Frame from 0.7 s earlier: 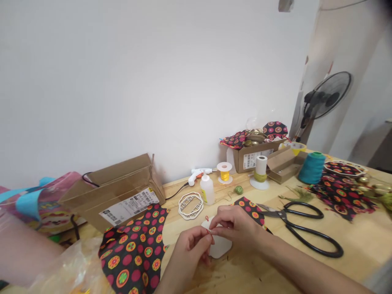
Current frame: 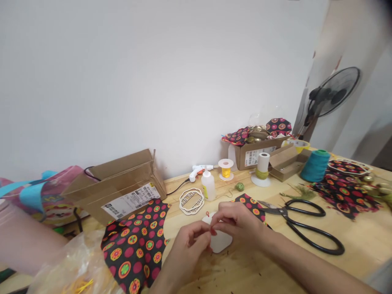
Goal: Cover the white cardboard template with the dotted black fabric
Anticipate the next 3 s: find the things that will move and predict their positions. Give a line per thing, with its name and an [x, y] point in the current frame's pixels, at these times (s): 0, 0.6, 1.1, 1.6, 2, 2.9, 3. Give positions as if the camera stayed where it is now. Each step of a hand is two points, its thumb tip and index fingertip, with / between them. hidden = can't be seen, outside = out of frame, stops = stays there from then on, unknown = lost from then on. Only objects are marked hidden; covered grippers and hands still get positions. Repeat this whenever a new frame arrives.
left hand: [212, 234]/[217, 238] [213, 228]/[216, 227] [211, 223]/[216, 235] [210, 226]/[215, 229] [211, 227]/[215, 229] [213, 226]/[217, 233] [214, 228]/[217, 235]

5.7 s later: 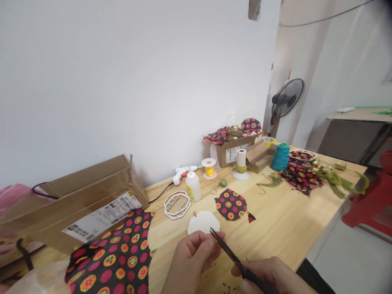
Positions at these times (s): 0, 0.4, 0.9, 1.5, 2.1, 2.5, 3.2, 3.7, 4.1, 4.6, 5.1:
black-handled scissors: hidden hidden hidden [278, 239] [278, 200] stops
glue bottle with yellow label: [194, 186] [194, 186] [194, 186] [194, 186] [194, 186] [194, 186] [201, 195] [196, 196] [224, 159] [215, 192] [214, 211]
white cardboard template: [203, 225] [203, 225] [203, 225] [203, 225] [203, 225] [203, 225] [203, 225] [203, 225] [203, 225] [206, 231] [202, 232]
thin red cord: [223, 247] [225, 251] [225, 253] [234, 263] [229, 264] [234, 178] [248, 186] stops
left hand: [218, 237]/[216, 248] [219, 236]/[217, 249] [219, 237]/[217, 247] [215, 232]/[216, 237] [191, 217]/[192, 218] [186, 215]/[187, 218] [187, 217]/[190, 221] [187, 216]/[191, 221] [184, 219]/[188, 223] [197, 252]/[206, 245] [197, 250]/[207, 242]

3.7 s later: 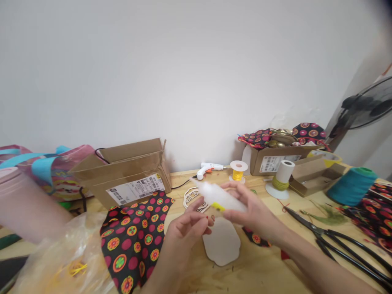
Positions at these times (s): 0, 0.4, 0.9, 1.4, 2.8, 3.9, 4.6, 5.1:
glue bottle with yellow label: [220, 200] [266, 167] [245, 204] [240, 226] [238, 230] [240, 228] [240, 232] [244, 228]
white cardboard template: [222, 242] [222, 242] [224, 243] [219, 243] [219, 244] [226, 247] stops
left hand: [207, 218]/[210, 225] [204, 220]/[206, 226] [210, 262]/[221, 258] [211, 260]/[223, 256] [212, 260]/[224, 263] [211, 257]/[210, 267] [212, 258]/[209, 269] [212, 259]/[212, 267]
right hand: [224, 210]/[222, 189] [274, 167]/[276, 161] [243, 206]/[239, 198] [232, 250]/[229, 225] [229, 253]/[228, 229] [233, 259]/[230, 222] [233, 268]/[230, 228] [235, 259]/[232, 219]

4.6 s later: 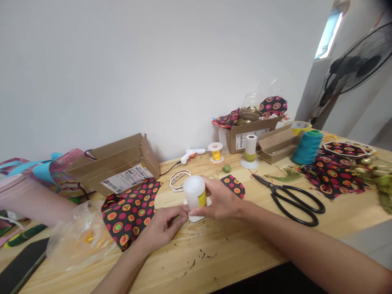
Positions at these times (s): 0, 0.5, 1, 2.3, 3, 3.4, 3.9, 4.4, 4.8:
glue bottle with yellow label: [195, 194] [198, 191] [195, 195] [195, 194] [196, 192] [206, 175] [211, 170] [198, 187] [193, 198]
left hand: [186, 218]/[184, 226] [186, 219]/[187, 224] [186, 218]/[186, 225] [186, 219]/[186, 225] [186, 219]/[186, 226] [185, 216]/[188, 219] [192, 220]/[197, 221] [186, 241]/[191, 244] [186, 239]/[191, 244]
right hand: [189, 218]/[191, 193] [191, 212]/[192, 187] [190, 218]/[190, 193] [190, 216]/[190, 191] [191, 213]/[190, 188] [199, 182]/[204, 170] [206, 171]/[209, 166] [191, 207]/[191, 185] [188, 220]/[190, 199]

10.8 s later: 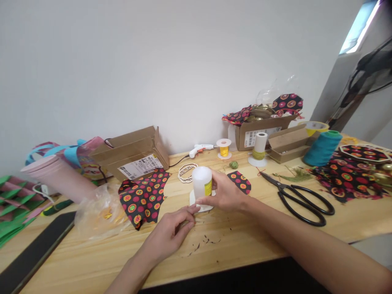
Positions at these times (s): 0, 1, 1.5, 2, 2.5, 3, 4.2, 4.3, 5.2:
glue bottle with yellow label: [203, 185] [204, 184] [235, 161] [248, 159] stops
left hand: [193, 223]/[195, 229] [192, 222]/[195, 228] [185, 216]/[188, 220] [182, 215]/[184, 224] [187, 214]/[186, 225] [203, 206]/[196, 217] [200, 197]/[195, 204] [200, 197]/[195, 204] [200, 199]/[199, 201]
right hand: [196, 202]/[197, 182] [197, 201]/[198, 179] [232, 151]/[225, 154] [250, 155]/[248, 161] [226, 177]/[225, 177] [217, 202]/[210, 187] [211, 204]/[204, 204] stops

